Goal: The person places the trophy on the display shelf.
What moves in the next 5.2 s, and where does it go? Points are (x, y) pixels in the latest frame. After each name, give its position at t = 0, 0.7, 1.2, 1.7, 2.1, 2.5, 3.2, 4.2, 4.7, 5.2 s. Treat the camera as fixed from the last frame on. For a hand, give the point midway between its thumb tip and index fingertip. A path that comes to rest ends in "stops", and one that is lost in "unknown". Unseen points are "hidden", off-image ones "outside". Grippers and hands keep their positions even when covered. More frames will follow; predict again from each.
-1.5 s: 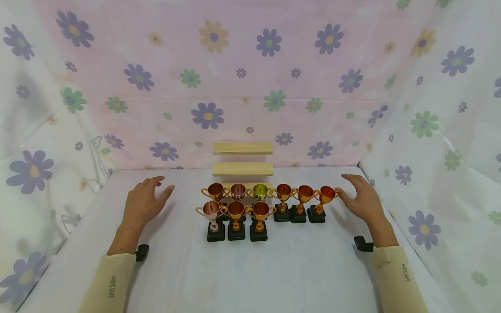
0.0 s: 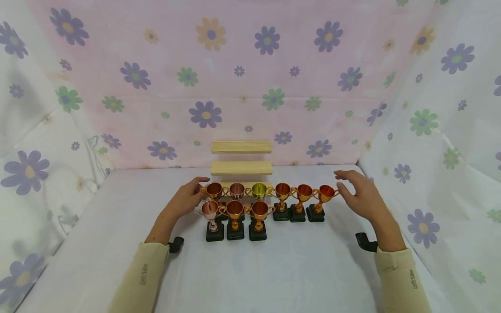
gold trophy with black base: (321, 203) (321, 202) (322, 202) (323, 200) (325, 197) (328, 190) (321, 165) (292, 143) (278, 136) (264, 130)
right hand: (331, 179) (317, 191) (317, 193) (320, 191) (323, 188) (325, 181) (317, 156) (284, 132) (272, 123) (255, 118)

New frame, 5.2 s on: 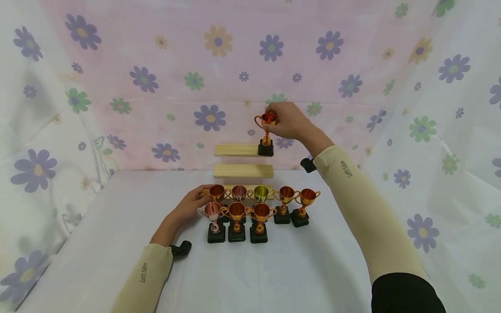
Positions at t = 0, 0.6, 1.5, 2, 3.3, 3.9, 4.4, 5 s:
gold trophy with black base: (267, 133) (249, 131) (233, 131) (228, 132) stops
right hand: (258, 122) (242, 117) (224, 119) (219, 118) (219, 114) (233, 121) (252, 134) (278, 158)

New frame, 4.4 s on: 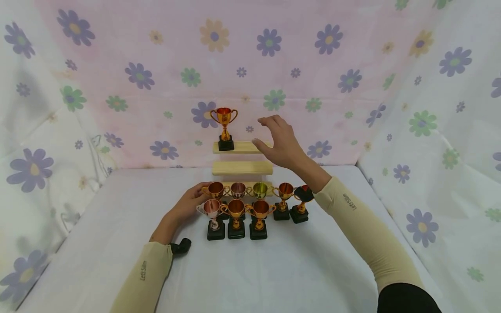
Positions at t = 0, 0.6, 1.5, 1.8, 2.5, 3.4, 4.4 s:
gold trophy with black base: (302, 205) (302, 205) (302, 205) (302, 204) (306, 203) (310, 192) (292, 158)
right hand: (251, 131) (277, 155) (299, 188) (299, 193) (301, 192) (306, 181) (289, 146)

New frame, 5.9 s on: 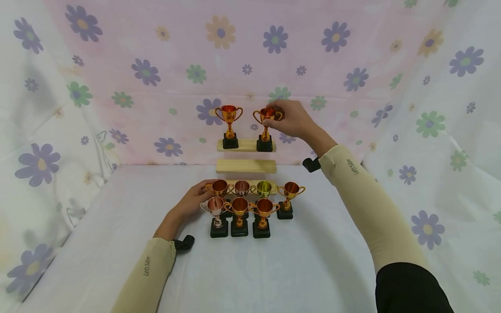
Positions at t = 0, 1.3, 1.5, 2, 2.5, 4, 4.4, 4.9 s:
gold trophy with black base: (266, 130) (251, 127) stops
right hand: (259, 116) (245, 112) (244, 112) (248, 113) (261, 118) (284, 170) (283, 180) (282, 185)

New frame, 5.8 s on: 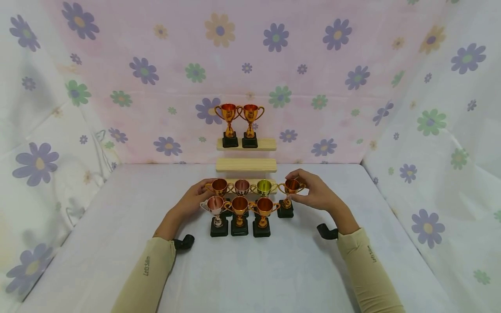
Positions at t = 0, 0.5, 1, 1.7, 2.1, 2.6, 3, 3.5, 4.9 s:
gold trophy with black base: (288, 198) (290, 193) (290, 186) (291, 174) (289, 168) (286, 153) (282, 142) (278, 133) (271, 127)
right hand: (280, 189) (283, 183) (283, 175) (284, 163) (282, 155) (279, 139) (277, 128) (273, 118) (265, 113)

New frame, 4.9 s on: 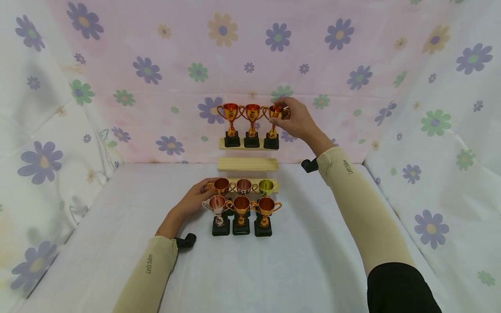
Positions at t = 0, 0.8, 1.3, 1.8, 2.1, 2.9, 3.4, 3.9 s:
right hand: (267, 113) (268, 111) (282, 117) (287, 141) (285, 158) (274, 185) (264, 198) (257, 207)

